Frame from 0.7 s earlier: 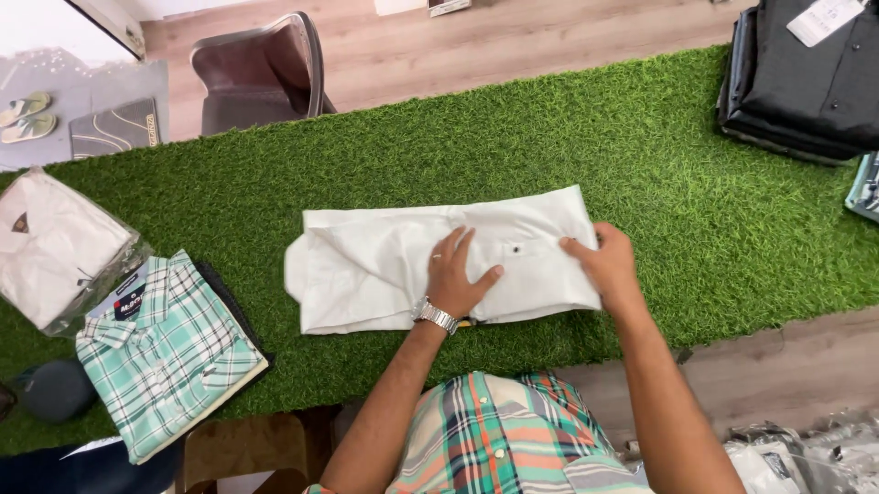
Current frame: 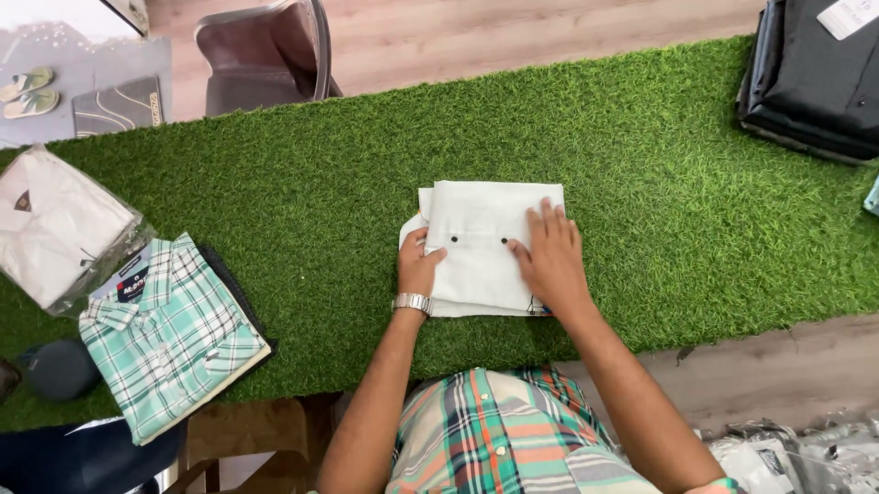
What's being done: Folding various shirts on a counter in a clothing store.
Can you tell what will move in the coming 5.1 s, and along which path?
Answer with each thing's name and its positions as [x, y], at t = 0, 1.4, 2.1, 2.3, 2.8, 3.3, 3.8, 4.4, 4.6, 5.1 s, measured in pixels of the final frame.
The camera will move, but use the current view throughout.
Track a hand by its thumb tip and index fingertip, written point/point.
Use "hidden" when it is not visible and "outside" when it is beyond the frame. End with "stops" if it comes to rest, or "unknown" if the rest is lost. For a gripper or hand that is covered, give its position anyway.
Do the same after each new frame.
white shirt with orange tag: [488, 250] [551, 282] [537, 289] [557, 311] [674, 323] [703, 414] outside outside outside outside
left hand: [444, 252]/[430, 230] [472, 267]/[472, 253] [503, 313]/[487, 295] [513, 322]/[502, 303] [591, 296]/[598, 279] [652, 366]/[662, 355] [702, 459]/[706, 452] [765, 429]/[768, 447] [855, 469]/[853, 484] outside
right hand: [507, 248]/[523, 217] [564, 365]/[562, 339] [580, 298]/[594, 293] [597, 327]/[587, 300] [720, 374]/[717, 324] outside/[708, 443] outside outside outside outside

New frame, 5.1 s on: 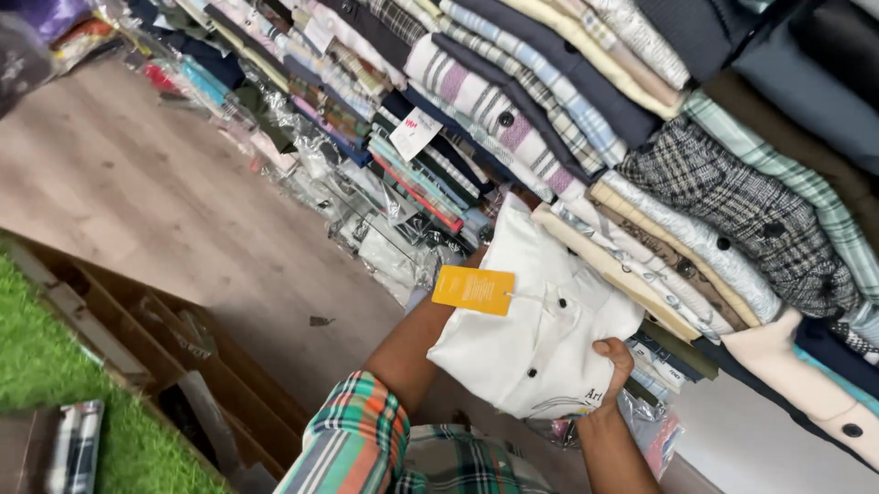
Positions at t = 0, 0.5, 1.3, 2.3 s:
white shirt with orange tag: [538, 318] [555, 174] hidden [576, 180]
left hand: [506, 255]/[506, 242] [599, 207]/[589, 193] [590, 175]/[577, 173] [488, 286]/[493, 275]
right hand: [599, 346]/[573, 307] [625, 262]/[617, 233] [667, 263]/[669, 240] [497, 298]/[499, 288]

